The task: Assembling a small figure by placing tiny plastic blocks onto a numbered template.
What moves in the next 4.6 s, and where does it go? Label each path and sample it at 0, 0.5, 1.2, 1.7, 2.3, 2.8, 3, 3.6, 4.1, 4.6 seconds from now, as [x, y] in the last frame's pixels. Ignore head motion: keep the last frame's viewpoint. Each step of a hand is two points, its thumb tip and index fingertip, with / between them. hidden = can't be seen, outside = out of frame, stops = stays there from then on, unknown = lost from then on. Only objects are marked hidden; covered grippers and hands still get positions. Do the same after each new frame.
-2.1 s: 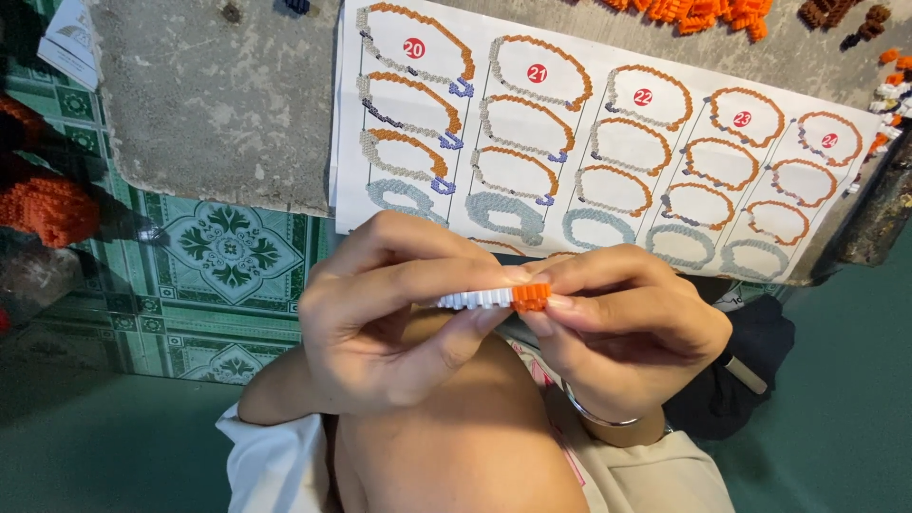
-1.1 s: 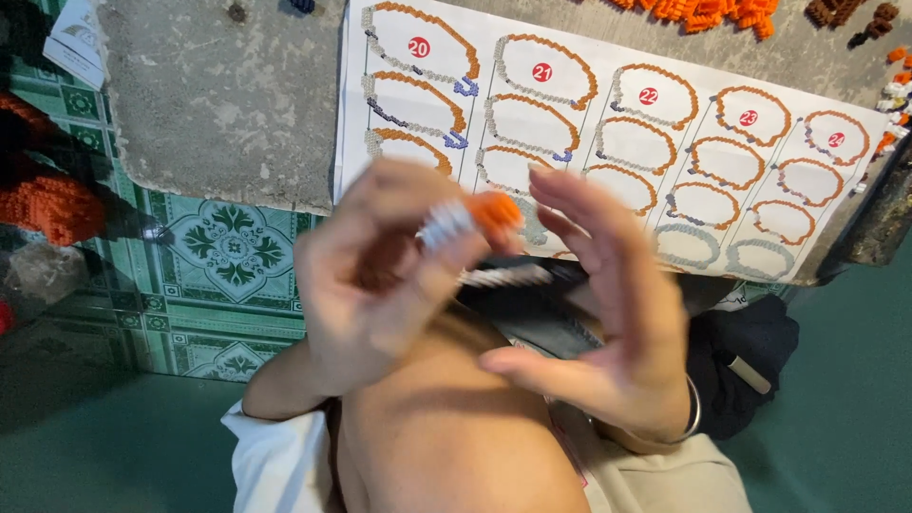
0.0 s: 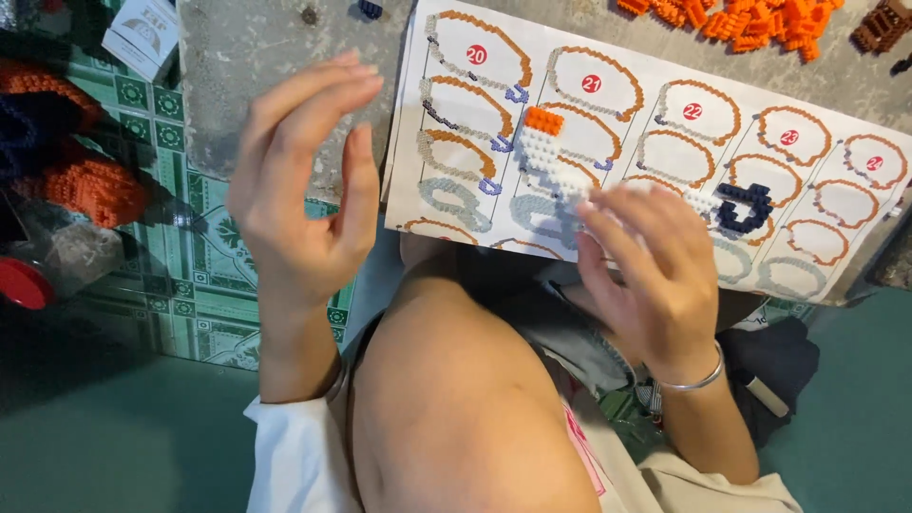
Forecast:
white, orange and navy block assembly: [606, 204] [600, 214] [600, 211] [605, 211] [602, 216] [601, 216] [598, 219] stops
small orange block: hidden hidden hidden hidden hidden hidden hidden hidden [607, 91] [590, 139]
left hand: [353, 121]/[368, 84] [304, 82]/[325, 56] [418, 146]/[422, 141] [420, 146]/[433, 141] [416, 147]/[428, 155] [415, 146]/[427, 153] [418, 144]/[427, 151] stops
right hand: [587, 227]/[583, 210] [543, 182]/[554, 126] [551, 172]/[555, 124] [554, 172]/[560, 125] [555, 178]/[558, 128] [555, 176]/[558, 127] [550, 185]/[558, 132] outside/[677, 4] [622, 99]/[628, 44] [586, 153]/[579, 133]

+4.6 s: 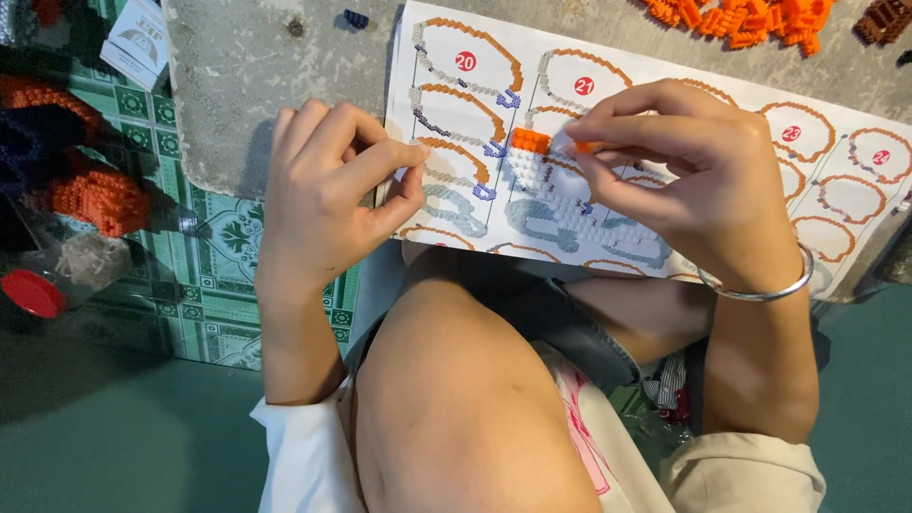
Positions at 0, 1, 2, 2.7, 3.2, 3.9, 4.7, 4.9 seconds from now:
small orange block: [583, 145] [536, 132] [539, 134] [541, 134] [540, 134] [542, 140] hidden hidden
left hand: [415, 152]/[414, 163] [412, 154]/[414, 163] [523, 196]/[511, 151] [543, 189]/[524, 135] [540, 187]/[521, 134] [525, 178]/[533, 132] [525, 176]/[531, 124] [531, 178]/[540, 125]
right hand: [579, 159]/[571, 139] [551, 131]/[554, 137] [553, 136]/[559, 142] [551, 135]/[561, 143] [550, 139]/[559, 142] [550, 142]/[545, 142] [568, 123]/[567, 114] [556, 139]/[568, 130]

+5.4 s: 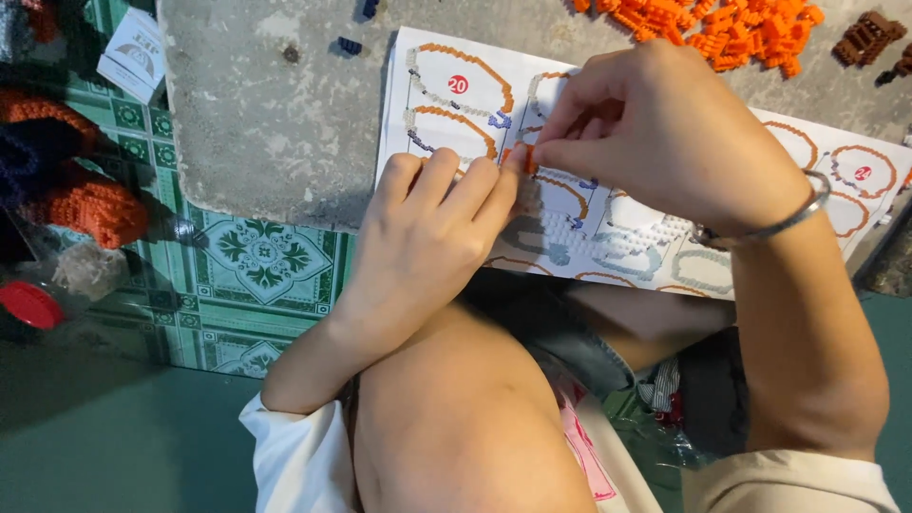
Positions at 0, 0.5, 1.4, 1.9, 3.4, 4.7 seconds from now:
white, orange and navy block assembly: [577, 242] [571, 253] [506, 274] [493, 273] [489, 274] [490, 282]
small orange block: hidden hidden [549, 143] [551, 139] [519, 137] [512, 142]
left hand: [498, 174]/[505, 162] [506, 206]/[510, 160] [457, 205]/[499, 145] [507, 165]/[498, 147] [501, 166]/[493, 149] [497, 171]/[494, 144]
right hand: [539, 163]/[554, 160] [580, 1]/[623, 22] [562, 150]/[556, 131] [558, 168]/[558, 158] [523, 147]/[533, 154] [535, 163]/[559, 185]

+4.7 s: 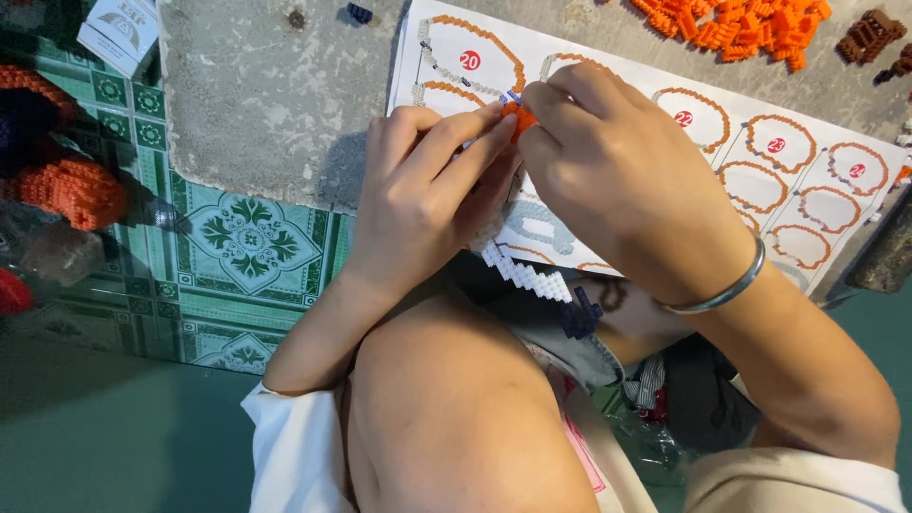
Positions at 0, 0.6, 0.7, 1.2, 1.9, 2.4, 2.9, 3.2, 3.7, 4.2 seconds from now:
white, orange and navy block assembly: [502, 261] [498, 259] [497, 258] [496, 260] [501, 266] [517, 266] [584, 228] stops
left hand: [512, 148]/[510, 119] [519, 149]/[510, 119] [516, 146]/[509, 119] [510, 144]/[508, 123] [511, 148]/[511, 131] [416, 126]/[460, 84] [369, 138]/[383, 130] [415, 144]/[415, 142] [415, 140]/[426, 141] [506, 183]/[515, 149]
right hand: [548, 142]/[573, 165] [540, 127]/[534, 110] [541, 117]/[527, 98] [545, 144]/[527, 112] [541, 142]/[526, 113] [560, 291]/[574, 283] [673, 253]/[662, 205] [673, 230]/[683, 181] [705, 53]/[726, 30] [619, 151]/[600, 145]

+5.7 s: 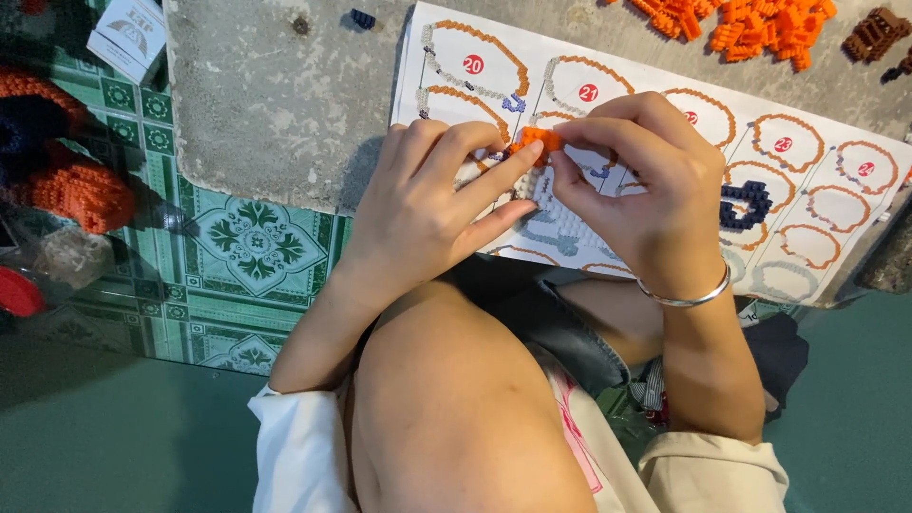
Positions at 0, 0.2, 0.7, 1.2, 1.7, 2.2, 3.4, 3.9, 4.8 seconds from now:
left hand: [532, 193]/[533, 149] [533, 193]/[533, 149] [529, 193]/[532, 150] [538, 192]/[538, 144] [360, 100]/[314, 83] [415, 159]/[426, 156] [415, 160]/[423, 157] [408, 163]/[431, 147] [410, 166]/[438, 153]
right hand: [557, 142]/[561, 135] [557, 144]/[560, 132] [556, 146]/[557, 138] [559, 139]/[565, 158] [557, 144]/[560, 152] [532, 194]/[543, 151] [544, 202]/[556, 149] [533, 194]/[549, 145] [540, 205]/[549, 184]

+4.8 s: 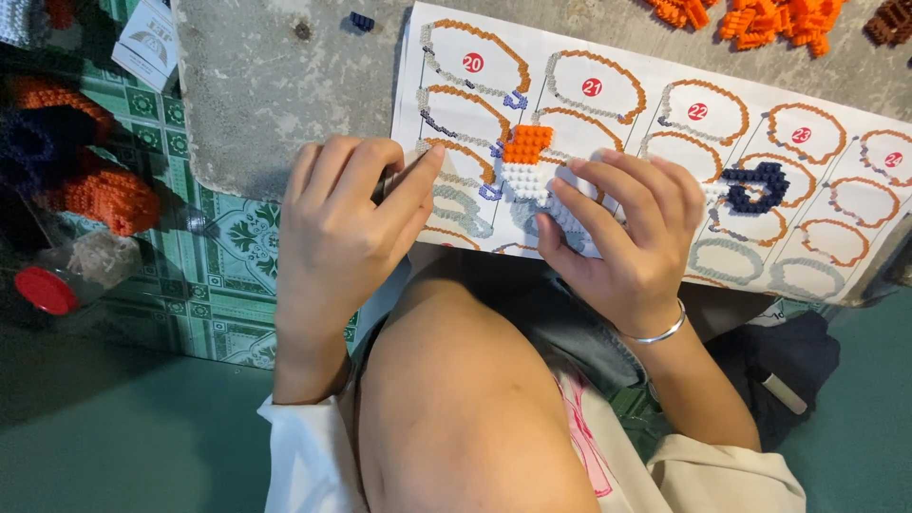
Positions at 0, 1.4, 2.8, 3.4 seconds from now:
right hand: [544, 206]/[552, 184] [546, 197]/[559, 205] outside/[686, 5] [576, 143]/[571, 113]

